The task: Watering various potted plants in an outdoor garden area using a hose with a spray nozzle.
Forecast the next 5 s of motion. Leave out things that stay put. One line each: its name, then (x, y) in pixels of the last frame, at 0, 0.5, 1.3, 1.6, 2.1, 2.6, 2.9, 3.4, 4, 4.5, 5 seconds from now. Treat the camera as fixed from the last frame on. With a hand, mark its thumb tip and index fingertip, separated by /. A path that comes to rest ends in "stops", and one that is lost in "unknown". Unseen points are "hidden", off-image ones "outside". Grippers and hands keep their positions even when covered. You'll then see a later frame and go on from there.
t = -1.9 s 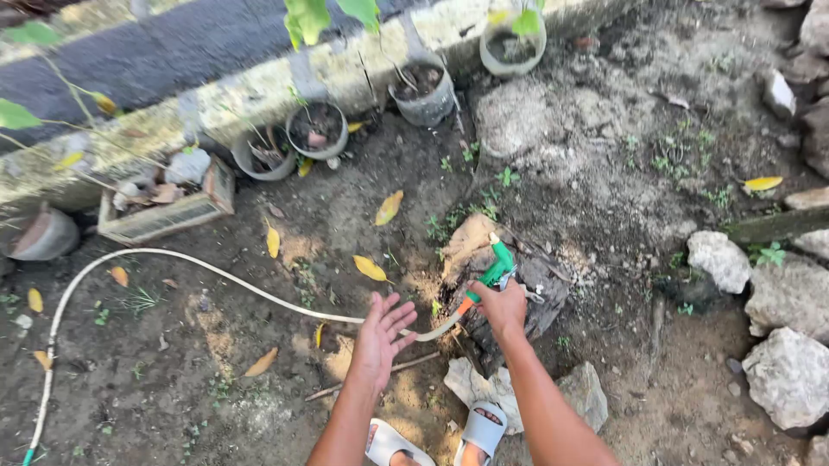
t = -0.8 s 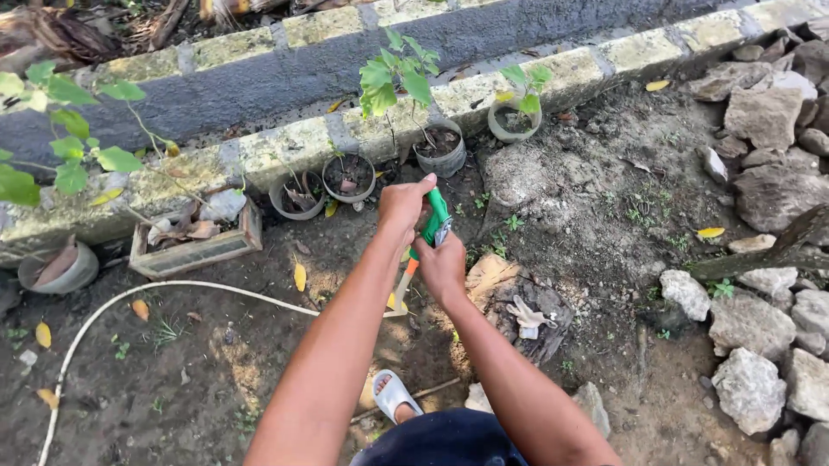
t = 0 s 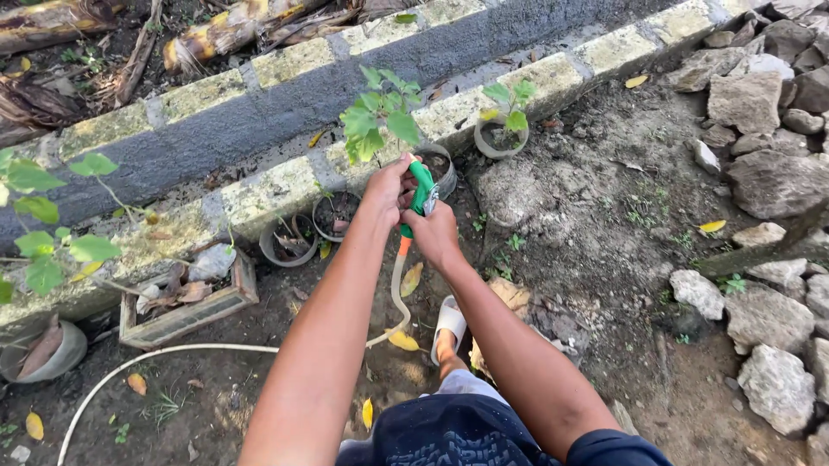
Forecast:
green spray nozzle with garden hose: (421, 193) (436, 141) (505, 119) (513, 105) (497, 95) (490, 111) (487, 113) (489, 95) (498, 85) (495, 87) (503, 85)
left hand: (409, 151)/(418, 158) (430, 107)/(435, 117) (434, 93)/(434, 107) (432, 90)/(432, 101) (491, 75)/(490, 89) (496, 98)/(495, 106) (489, 104)/(489, 112) (463, 94)/(458, 109) (458, 103)/(460, 101) (467, 107)/(477, 95) (476, 92)/(479, 90)
right hand: (397, 212)/(401, 208) (417, 154)/(421, 156) (475, 124)/(485, 132) (489, 109)/(494, 116) (473, 102)/(476, 108) (476, 110)/(474, 117) (475, 112)/(474, 119) (473, 101)/(471, 105) (482, 90)/(483, 92) (478, 88)/(479, 94) (489, 88)/(491, 91)

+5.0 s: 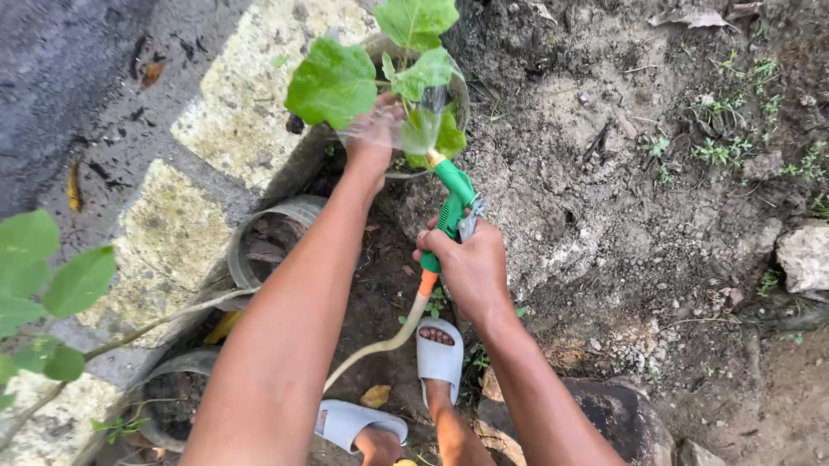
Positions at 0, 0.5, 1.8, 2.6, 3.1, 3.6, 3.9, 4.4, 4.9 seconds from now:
green spray nozzle with garden hose: (456, 197) (450, 180) (459, 114) (471, 222) (455, 212) (463, 214) (433, 219) (442, 257) (417, 339)
left hand: (391, 112)/(395, 94) (369, 149)/(358, 140) (400, 164)/(432, 118) (361, 249)/(364, 216) (363, 271)/(363, 235) (375, 274)/(376, 238) (350, 299)/(349, 265) (337, 347)/(333, 315) (403, 295)/(403, 295)
right hand: (426, 239)/(431, 229) (417, 222)/(417, 223) (431, 166)/(440, 168) (441, 263)/(449, 261) (430, 252)/(439, 247) (429, 259)/(431, 264) (421, 256)/(420, 264) (426, 295)/(425, 296) (398, 385)/(409, 374)

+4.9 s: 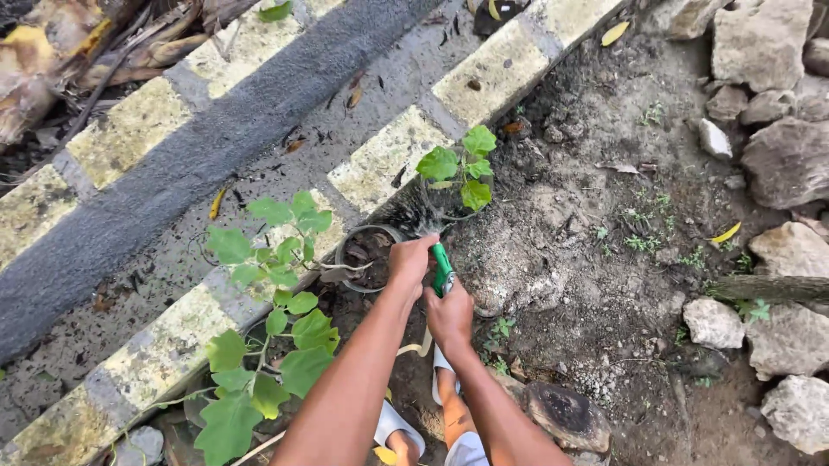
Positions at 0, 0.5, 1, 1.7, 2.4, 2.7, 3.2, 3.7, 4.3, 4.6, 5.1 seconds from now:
green spray nozzle with garden hose: (443, 268) (433, 270) (411, 284) (394, 311) (387, 348) (383, 365) (336, 379) (356, 360) (362, 347) (364, 346) (363, 364)
left hand: (437, 240)/(435, 244) (414, 242)/(429, 244) (392, 248)/(406, 250) (373, 275)/(388, 279) (370, 304)/(374, 309) (355, 327)/(372, 329) (310, 351)/(318, 356) (323, 330)/(341, 333) (296, 351)/(309, 346) (259, 397)/(257, 394) (273, 388)/(270, 389)
right hand: (429, 291)/(434, 291) (422, 294)/(421, 299) (402, 310)/(407, 308) (385, 343)/(389, 337) (379, 396)/(385, 384) (382, 406)/(386, 392) (352, 414)/(355, 393) (369, 395)/(370, 379) (369, 381)/(371, 368) (376, 376)/(375, 367) (377, 394)/(377, 379)

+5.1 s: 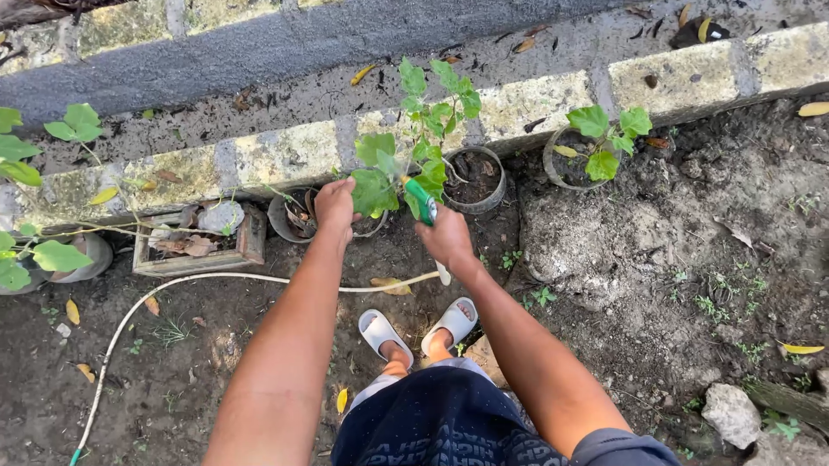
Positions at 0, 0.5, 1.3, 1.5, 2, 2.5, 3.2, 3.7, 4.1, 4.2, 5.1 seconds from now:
green spray nozzle with garden hose: (422, 202) (420, 218) (383, 225) (386, 200) (400, 179) (470, 167) (452, 209) (452, 218) (448, 219) (448, 219) (450, 212)
left hand: (351, 179)/(345, 184) (361, 176)/(356, 175) (333, 213)/(346, 230) (327, 211)/(337, 224) (333, 207)/(337, 217) (351, 195)/(353, 204) (445, 182)/(443, 196) (445, 189)/(453, 196) (447, 189)/(433, 199) (450, 189)/(434, 201) (420, 186)/(421, 195)
right hand: (419, 229)/(424, 223) (420, 245)/(429, 228) (387, 251)/(396, 242) (387, 228)/(396, 217) (399, 206)/(411, 202) (459, 194)/(468, 192) (448, 233)/(457, 226) (448, 244)/(457, 232) (447, 244)/(455, 236) (447, 245)/(455, 235) (446, 238)/(459, 223)

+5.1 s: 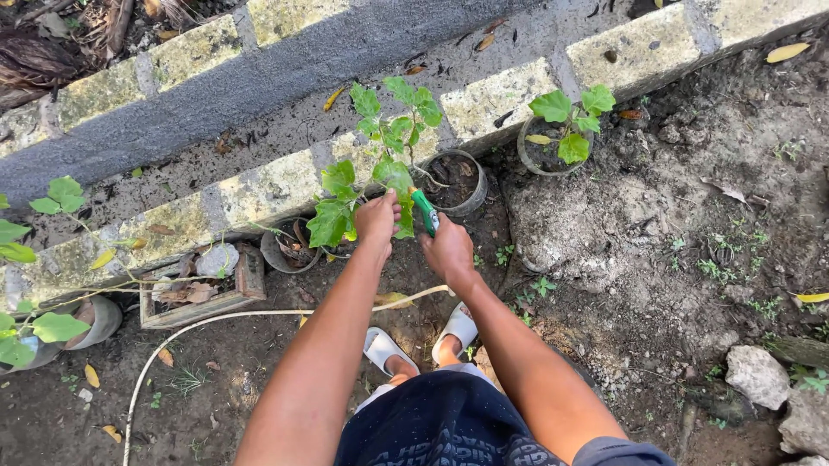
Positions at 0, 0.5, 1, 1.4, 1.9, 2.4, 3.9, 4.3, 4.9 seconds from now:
green spray nozzle with garden hose: (426, 212) (413, 204) (432, 213) (440, 207) (455, 203) (450, 195) (326, 228) (375, 179) (368, 183)
left hand: (392, 193)/(396, 201) (369, 199)/(371, 205) (367, 199)/(368, 203) (367, 203)/(367, 206) (369, 207)/(368, 209) (367, 211)/(368, 213) (264, 226)/(274, 221) (229, 246)/(242, 241) (232, 252)/(247, 251)
right hand: (426, 239)/(437, 222) (415, 231)/(423, 215) (432, 237)/(439, 230) (438, 232)/(446, 222) (448, 228)/(457, 221) (445, 220)/(449, 217) (315, 250)/(342, 243) (355, 192)/(387, 197) (348, 201)/(386, 200)

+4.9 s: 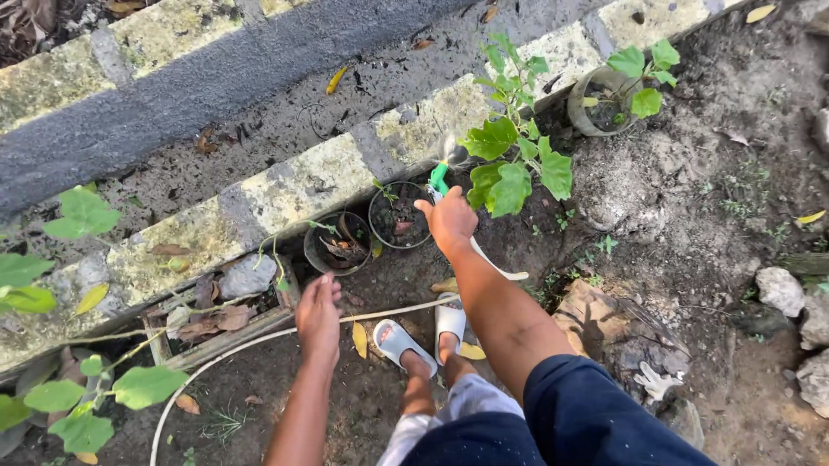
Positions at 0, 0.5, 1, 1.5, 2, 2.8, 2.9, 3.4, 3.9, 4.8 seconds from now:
green spray nozzle with garden hose: (438, 183) (456, 156) (449, 166) (452, 194) (454, 219) (463, 241) (466, 238) (497, 242) (545, 234) (499, 238)
left hand: (326, 278)/(332, 275) (322, 289)/(329, 284) (334, 278)/(340, 279) (349, 269)/(353, 271) (361, 261)/(363, 263) (369, 253)/(368, 250) (375, 252)/(374, 249) (376, 256)/(378, 254) (417, 251)/(418, 248) (451, 265)/(442, 264)
right hand: (418, 204)/(456, 197) (438, 163)/(470, 170) (439, 177)/(463, 174) (458, 225)/(461, 231) (461, 235)/(466, 228) (460, 264)/(473, 256) (463, 261)/(476, 255) (472, 265)/(491, 263) (519, 255)/(525, 260) (494, 270)/(503, 258)

